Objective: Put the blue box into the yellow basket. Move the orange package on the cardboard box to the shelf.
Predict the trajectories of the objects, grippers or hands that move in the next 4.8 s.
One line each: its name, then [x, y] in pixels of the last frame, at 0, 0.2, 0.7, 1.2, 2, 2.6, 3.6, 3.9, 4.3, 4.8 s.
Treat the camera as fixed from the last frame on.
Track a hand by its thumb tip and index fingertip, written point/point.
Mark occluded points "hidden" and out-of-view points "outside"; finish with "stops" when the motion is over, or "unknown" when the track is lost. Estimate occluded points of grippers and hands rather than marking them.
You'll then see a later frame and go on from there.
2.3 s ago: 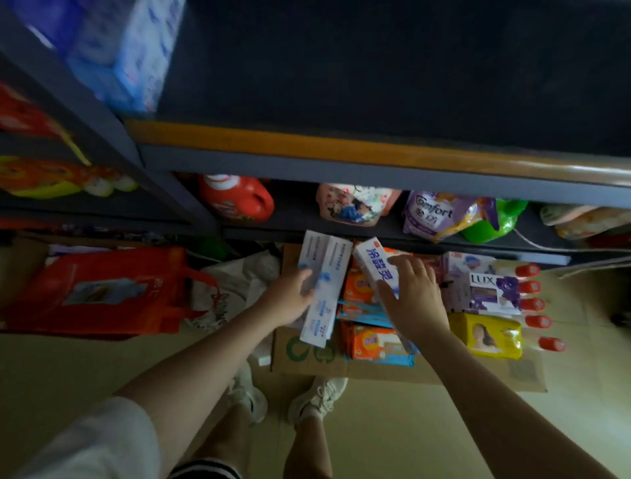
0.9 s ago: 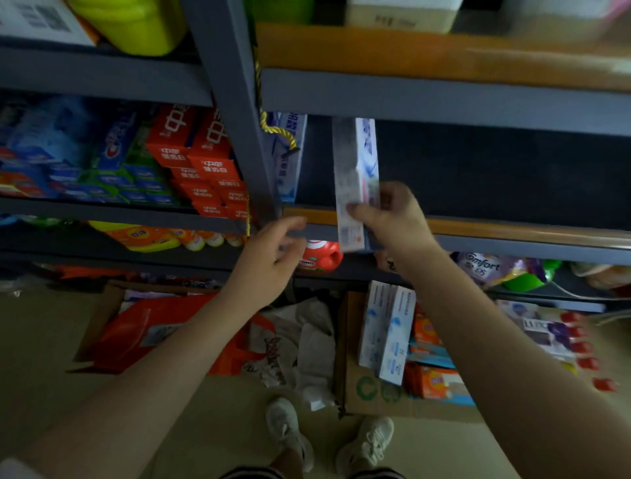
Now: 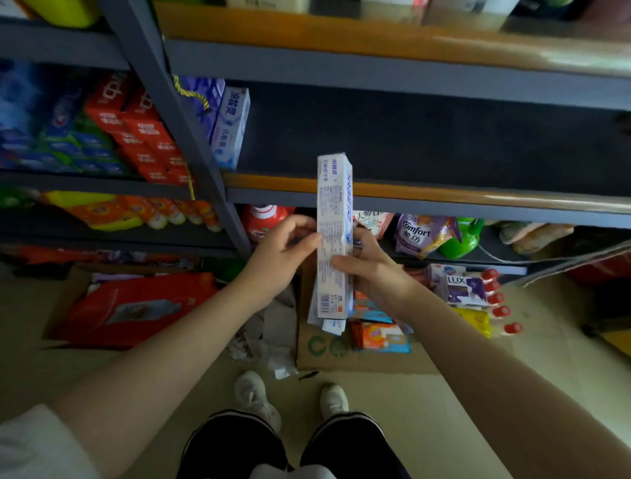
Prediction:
blue and white toothpaste box: [334, 235] [325, 260] outside outside outside outside outside outside hidden hidden
left hand: [321, 234]/[324, 226] [289, 269]/[296, 260] outside outside outside outside outside outside outside outside
right hand: [329, 263]/[333, 236] [322, 298]/[322, 260] outside outside outside outside outside outside outside outside

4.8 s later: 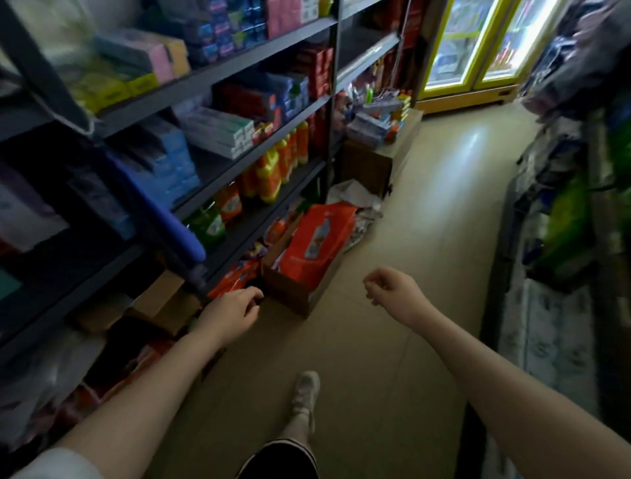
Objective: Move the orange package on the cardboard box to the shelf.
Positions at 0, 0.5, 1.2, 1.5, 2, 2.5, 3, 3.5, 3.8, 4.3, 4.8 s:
blue and white toothpaste box: hidden hidden hidden [318, 76] [318, 76] [324, 68] [337, 59] [371, 63] [377, 57] [376, 57] [382, 64]
left hand: [259, 304]/[265, 293] [364, 155]/[366, 154] [387, 94]/[385, 94] [377, 68]/[375, 69] [352, 66]/[346, 64] [348, 74]/[343, 75] [351, 67]/[347, 65] [371, 52]/[366, 55] [385, 56]/[381, 44] [382, 53]/[374, 56] [378, 52]/[382, 58]
right hand: [368, 284]/[364, 285] [427, 168]/[426, 171] [431, 81]/[429, 83] [415, 72]/[414, 75] [348, 70]/[336, 68] [336, 68]/[329, 74] [341, 52]/[339, 60] [390, 65]/[375, 70] [386, 72]/[375, 67] [389, 59]/[380, 54] [387, 43]/[384, 53]

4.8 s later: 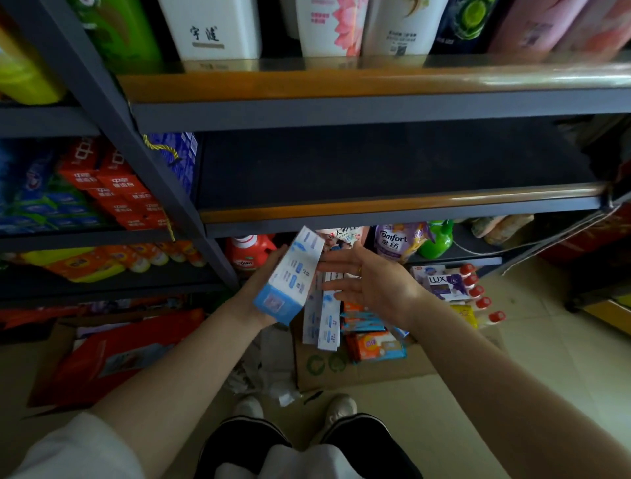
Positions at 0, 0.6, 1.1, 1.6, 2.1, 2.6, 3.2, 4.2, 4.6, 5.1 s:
blue and white toothpaste box: [292, 275] [262, 256] [230, 179] [213, 170] [203, 169] stops
blue and white toothpaste box: [381, 301] [381, 301] [381, 301] [381, 301] [381, 301] [375, 296] [384, 277] [287, 172] [275, 162] [265, 161]
blue and white toothpaste box: [330, 314] [330, 314] [330, 314] [330, 314] [330, 314] [332, 308] [317, 304] [237, 191] [231, 161] [238, 161]
left hand: [299, 245]/[315, 262] [260, 222]/[260, 237] [186, 233]/[186, 219] [188, 243]/[189, 218] [238, 280]/[246, 267] [332, 331]/[320, 314] [319, 321]/[324, 322] [238, 189]/[251, 191] [225, 162]/[224, 173] [259, 178]/[228, 149]
right hand: [353, 241]/[323, 257] [270, 282]/[267, 240] [227, 193]/[245, 187] [205, 183]/[229, 179] [296, 254]/[299, 247] [385, 325]/[400, 314] [390, 307]/[404, 299] [293, 191]/[313, 172] [276, 182]/[295, 164] [267, 190]/[279, 160]

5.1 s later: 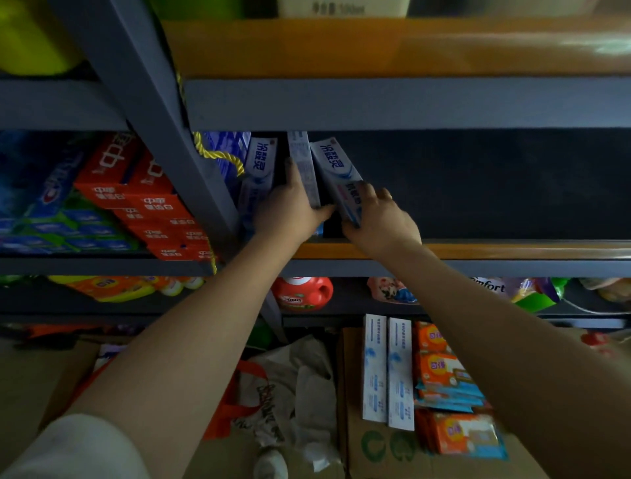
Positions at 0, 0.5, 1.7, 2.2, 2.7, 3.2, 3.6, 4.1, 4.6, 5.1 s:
blue and white toothpaste box: [340, 180] [339, 178] [324, 191] stops
blue and white toothpaste box: [305, 178] [303, 182] [294, 189] [291, 191] [291, 191] [291, 191] [291, 191] [291, 191] [291, 191] hidden
blue and white toothpaste box: [375, 367] [375, 367] [375, 367] [375, 367] [375, 367] [371, 361] [359, 359] [361, 366] [347, 322] [301, 189]
blue and white toothpaste box: [400, 373] [400, 373] [400, 373] [400, 373] [400, 373] [396, 368] [401, 364] [415, 375] [430, 329] [375, 236]
left hand: [332, 202]/[294, 162] [295, 211]/[294, 171] [312, 219]/[302, 194] [317, 237]/[302, 206] [372, 396]/[356, 369] [379, 406]/[361, 394] [355, 386]/[332, 368] [371, 406]/[350, 379] [346, 397]/[317, 341] [316, 230]/[287, 212]
right hand: [342, 220]/[360, 180] [326, 222]/[340, 190] [335, 216]/[338, 205] [369, 211]/[362, 207] [419, 395]/[421, 407] [398, 414]/[407, 410] [387, 414]/[408, 408] [438, 398]/[407, 397] [440, 423]/[407, 362] [370, 282]/[373, 270]

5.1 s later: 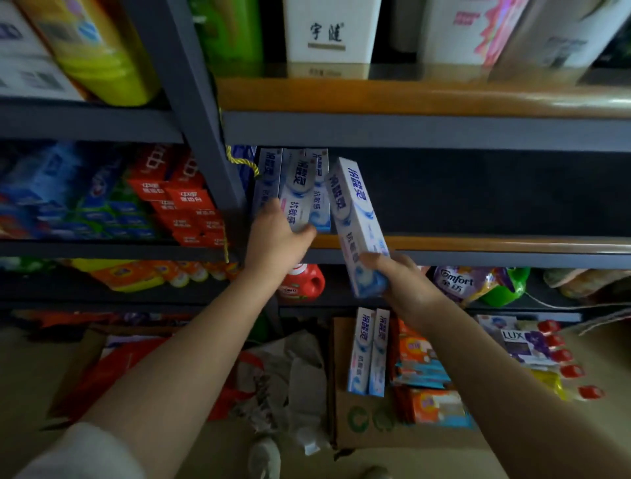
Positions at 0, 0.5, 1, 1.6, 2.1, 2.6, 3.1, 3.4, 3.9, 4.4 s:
blue and white toothpaste box: [300, 190] [291, 181] stops
blue and white toothpaste box: [357, 227] [346, 194] [324, 183] [313, 187] stops
blue and white toothpaste box: [361, 351] [361, 351] [361, 351] [361, 351] [361, 351] [364, 347] [349, 346] [348, 340] [361, 253] [359, 200]
blue and white toothpaste box: [379, 353] [379, 353] [379, 353] [379, 353] [379, 353] [385, 343] [372, 352] [385, 341] [408, 260] [394, 204]
left hand: [311, 221]/[288, 207] [306, 205]/[289, 188] [306, 219]/[291, 183] [319, 279]/[329, 267] [358, 374]/[345, 370] [362, 379]/[339, 363] [343, 379]/[334, 374] [331, 375]/[326, 363] [350, 297]/[352, 283] [352, 213]/[332, 210]
right hand: [351, 259]/[355, 253] [359, 200]/[365, 206] [329, 192]/[333, 198] [378, 259]/[376, 261] [394, 387]/[393, 395] [369, 385]/[383, 388] [358, 385]/[369, 384] [373, 384]/[375, 373] [394, 299]/[386, 289] [396, 208]/[395, 215]

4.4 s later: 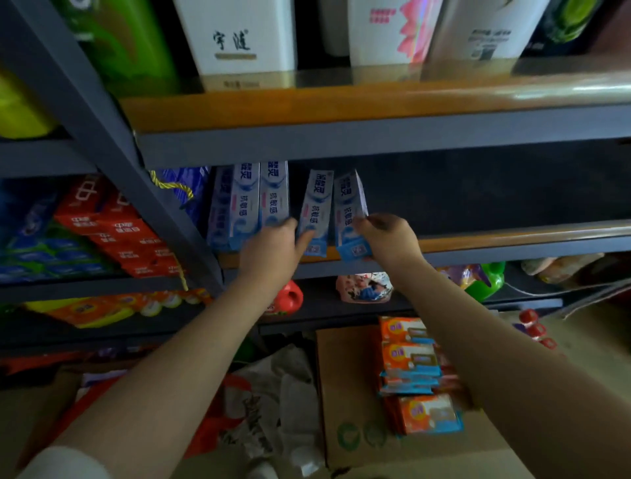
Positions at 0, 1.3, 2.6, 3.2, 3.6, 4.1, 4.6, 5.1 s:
blue and white toothpaste box: [315, 212] [299, 201] [298, 213] stops
blue and white toothpaste box: [350, 213] [324, 196] [326, 198] [324, 210] stops
orange and blue soap package: [409, 358] [409, 358] [409, 358] [409, 358] [409, 358] [409, 362] [472, 357] [450, 360]
left hand: [310, 226]/[291, 224] [283, 241]/[275, 190] [284, 242]/[267, 189] [280, 243]/[263, 197] [364, 331]/[371, 318] [393, 382]/[372, 351] [411, 375]/[390, 365] [412, 388]/[397, 362]
right hand: [355, 216]/[357, 223] [296, 229]/[305, 194] [321, 226]/[320, 201] [327, 230]/[310, 209] [426, 332]/[419, 320] [410, 375]/[409, 330] [462, 370]/[463, 347] [450, 363]/[451, 357]

